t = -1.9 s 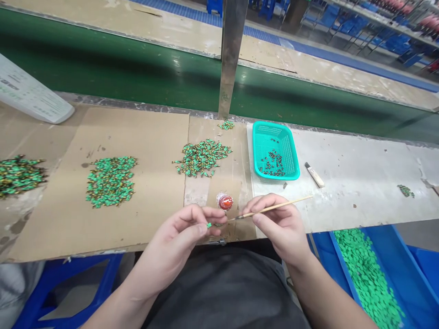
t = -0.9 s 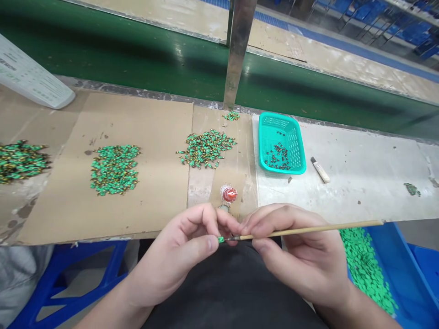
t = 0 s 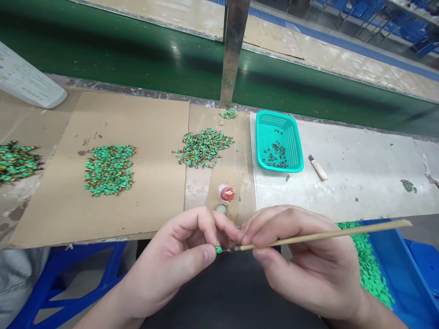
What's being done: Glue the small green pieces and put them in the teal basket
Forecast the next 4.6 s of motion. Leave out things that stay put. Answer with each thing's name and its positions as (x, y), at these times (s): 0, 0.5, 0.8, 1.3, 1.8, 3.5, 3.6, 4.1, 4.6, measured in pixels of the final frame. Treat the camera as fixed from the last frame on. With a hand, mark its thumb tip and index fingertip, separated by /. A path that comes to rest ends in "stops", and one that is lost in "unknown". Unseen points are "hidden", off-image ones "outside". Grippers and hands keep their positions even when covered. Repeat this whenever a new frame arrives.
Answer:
thin wooden glue brush: (316, 237) (313, 234) (314, 234) (313, 234) (311, 233) (285, 157) (289, 179) (287, 225) (285, 228)
small green plastic piece: (219, 249) (218, 249) (218, 248) (218, 247) (219, 244) (207, 219) (218, 216) (237, 223) (237, 224)
left hand: (225, 247)/(219, 255) (224, 246)/(220, 255) (224, 247)/(218, 256) (224, 243)/(219, 252) (226, 241)/(218, 249) (210, 211)/(199, 224) (219, 209)/(208, 223) (241, 219)/(228, 236) (238, 224)/(228, 240)
right hand: (250, 253)/(252, 256) (249, 251)/(251, 252) (249, 250)/(251, 253) (249, 252)/(251, 253) (246, 247)/(246, 249) (262, 152)/(261, 156) (259, 169)/(260, 176) (247, 215)/(251, 226) (245, 221)/(247, 229)

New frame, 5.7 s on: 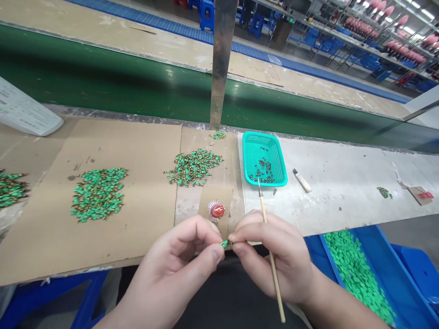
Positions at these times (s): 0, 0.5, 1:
thin wooden glue brush: (270, 249) (271, 250) (276, 241)

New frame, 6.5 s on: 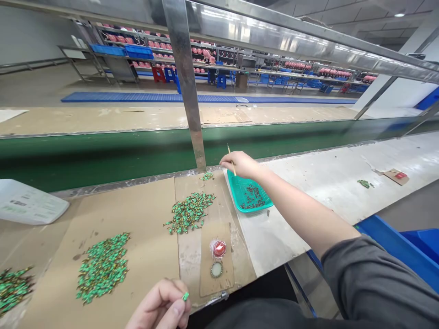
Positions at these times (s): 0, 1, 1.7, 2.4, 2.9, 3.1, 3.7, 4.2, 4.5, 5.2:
thin wooden glue brush: (232, 161) (251, 190) (258, 272) (253, 279) (250, 280) (255, 279) (258, 276) (255, 282) stops
right hand: (217, 168)/(218, 165) (240, 197)/(239, 190) (224, 283)/(225, 295) (227, 287)/(222, 296) (230, 290)/(221, 301) (226, 288)/(221, 294) (228, 288)/(227, 295) (228, 293)/(227, 305) stops

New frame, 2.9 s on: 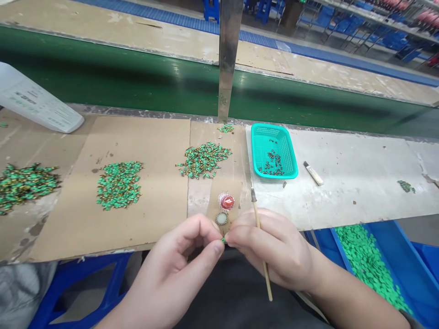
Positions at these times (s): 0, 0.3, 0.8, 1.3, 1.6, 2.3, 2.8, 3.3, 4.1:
thin wooden glue brush: (261, 241) (267, 242) (272, 241) (267, 245) (267, 246) (265, 245) (264, 239) (272, 219) (285, 217)
left hand: (225, 238)/(220, 253) (226, 237)/(220, 252) (227, 239)/(220, 256) (229, 241)/(219, 262) (228, 236)/(219, 257) (230, 238)/(218, 258) (230, 233)/(219, 252) (201, 158)/(197, 162) (140, 175)/(135, 170)
right hand: (237, 243)/(225, 250) (232, 240)/(227, 244) (235, 241)/(233, 247) (234, 245)/(231, 256) (233, 243)/(230, 255) (234, 242)/(230, 253) (234, 235)/(231, 246) (248, 212)/(248, 220) (265, 206)/(259, 206)

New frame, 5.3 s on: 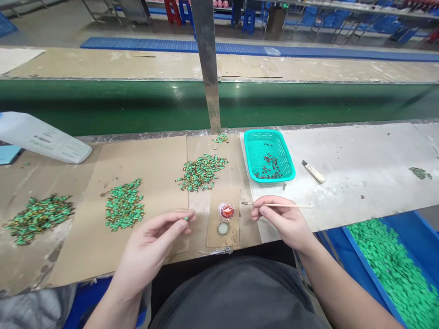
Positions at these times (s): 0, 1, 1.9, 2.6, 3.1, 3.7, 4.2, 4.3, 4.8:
thin wooden glue brush: (276, 205) (260, 198) (258, 198) (259, 200) (265, 228) (265, 232) (271, 234) stops
small green plastic piece: (186, 218) (207, 226) (207, 227) (207, 230) (210, 252) stops
left hand: (192, 218)/(188, 218) (213, 227)/(206, 234) (214, 227)/(208, 235) (212, 228)/(208, 238) (213, 247)/(210, 260) (213, 247)/(211, 259) (211, 247)/(209, 259) stops
right hand: (257, 206)/(252, 207) (245, 204)/(246, 205) (243, 203)/(245, 204) (246, 204)/(250, 208) (244, 240)/(245, 238) (238, 248)/(236, 245) stops

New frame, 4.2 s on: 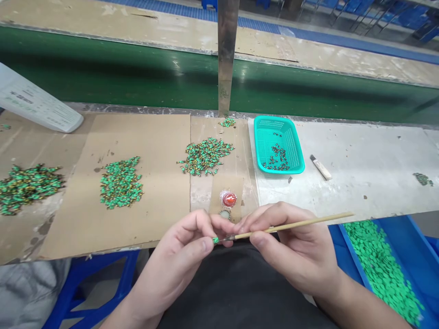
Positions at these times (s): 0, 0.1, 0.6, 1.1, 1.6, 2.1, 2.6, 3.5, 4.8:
thin wooden glue brush: (287, 227) (286, 226) (286, 225) (287, 226) (346, 179) (274, 151) (282, 152) (270, 235) (272, 235)
small green plastic piece: (215, 240) (215, 241) (215, 241) (216, 241) (201, 230) hidden hidden (224, 240) (226, 239)
left hand: (219, 235)/(215, 247) (219, 236)/(214, 248) (218, 237)/(214, 249) (219, 236)/(216, 248) (202, 223)/(197, 233) unknown
right hand: (246, 240)/(249, 240) (247, 237)/(251, 239) (247, 238)/(251, 239) (247, 238)/(252, 240) (321, 166)/(302, 170) (262, 157)/(262, 151) (267, 157)/(269, 159) (227, 242)/(232, 255) (231, 243)/(232, 248)

